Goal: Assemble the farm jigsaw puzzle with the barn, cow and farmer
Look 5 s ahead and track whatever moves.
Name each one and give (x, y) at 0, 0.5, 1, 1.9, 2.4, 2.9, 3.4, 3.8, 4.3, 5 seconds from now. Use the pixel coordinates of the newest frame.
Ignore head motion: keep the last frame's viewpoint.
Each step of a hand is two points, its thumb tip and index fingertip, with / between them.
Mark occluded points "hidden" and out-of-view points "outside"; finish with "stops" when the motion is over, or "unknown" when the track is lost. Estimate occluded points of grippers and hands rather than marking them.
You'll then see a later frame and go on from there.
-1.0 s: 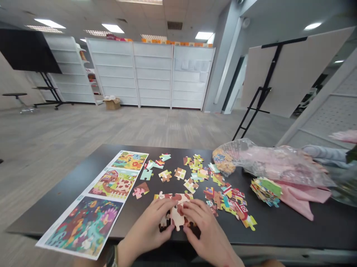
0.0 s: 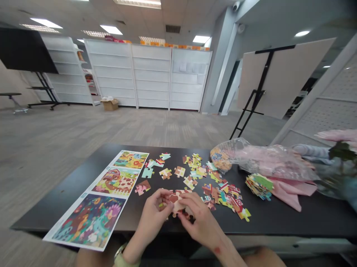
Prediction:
cream cow-body puzzle piece: (178, 205) (175, 211) stops
left hand: (174, 202)/(171, 197) (159, 212)/(168, 205) (161, 218)/(173, 206) (144, 216)/(145, 231) (157, 215)/(161, 224) (169, 224)/(173, 216) (171, 216)/(175, 211) (170, 211)/(175, 206) unknown
right hand: (184, 215)/(177, 206) (187, 219)/(179, 216) (184, 218)/(176, 218) (214, 209)/(209, 207) (221, 209)/(213, 207) (216, 220)/(209, 210) (214, 207)/(215, 193) (197, 164)/(195, 159) (188, 160)/(188, 155) (198, 166)/(198, 163)

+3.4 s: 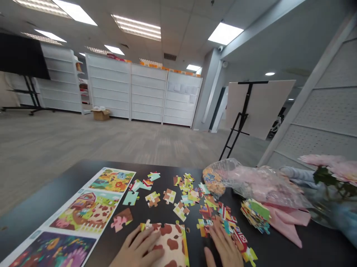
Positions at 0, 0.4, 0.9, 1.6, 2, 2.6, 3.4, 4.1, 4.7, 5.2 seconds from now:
assembled cow puzzle section: (166, 243) (166, 243) (166, 243) (166, 243) (166, 243) (166, 243) (166, 243) (166, 243) (157, 226) (160, 231)
green grass puzzle piece: hidden hidden hidden (193, 186) (188, 179) (180, 251) (181, 249) (180, 251) (183, 250) outside
left hand: (154, 263)/(160, 254) (153, 253)/(160, 245) unknown
right hand: (207, 246)/(208, 226) (189, 186)/(186, 180) (179, 181)/(179, 175) (189, 188)/(189, 184) (184, 181)/(185, 175) (173, 247)/(179, 244) (172, 242)/(181, 248) (174, 249)/(176, 242) (178, 242)/(184, 234) outside

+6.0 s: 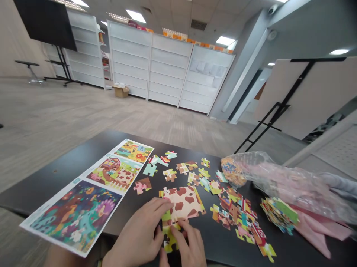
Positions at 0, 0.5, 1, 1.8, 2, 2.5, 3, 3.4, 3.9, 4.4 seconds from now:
green grass puzzle piece: (170, 237) hidden hidden (150, 207) (154, 209) (151, 208) (151, 207) (151, 208) hidden hidden
left hand: (154, 229)/(177, 208) (156, 220)/(176, 207) (159, 218)/(166, 197) (147, 206)/(148, 200) (147, 209)/(149, 202) (147, 214)/(160, 204) stops

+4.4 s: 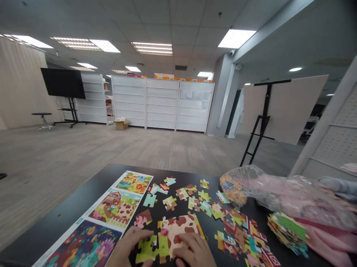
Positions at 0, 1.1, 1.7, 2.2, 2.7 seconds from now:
fence-pattern puzzle piece: (170, 202) (166, 204) (162, 226) stops

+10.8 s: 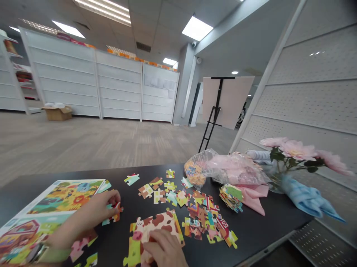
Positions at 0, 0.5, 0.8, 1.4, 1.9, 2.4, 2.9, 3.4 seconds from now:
fence-pattern puzzle piece: (146, 191) (147, 189) (135, 193) (135, 195) stops
red barn-window puzzle piece: (226, 232) (226, 232) (226, 232) (226, 232) (235, 245) (182, 255) (128, 227) (124, 227)
left hand: (117, 210)/(117, 207) (140, 204)/(151, 193) (131, 202)/(137, 197) (134, 203)/(135, 201) (134, 204)/(136, 200) (156, 222)/(162, 213) (125, 227)/(136, 216) (116, 226)/(129, 217)

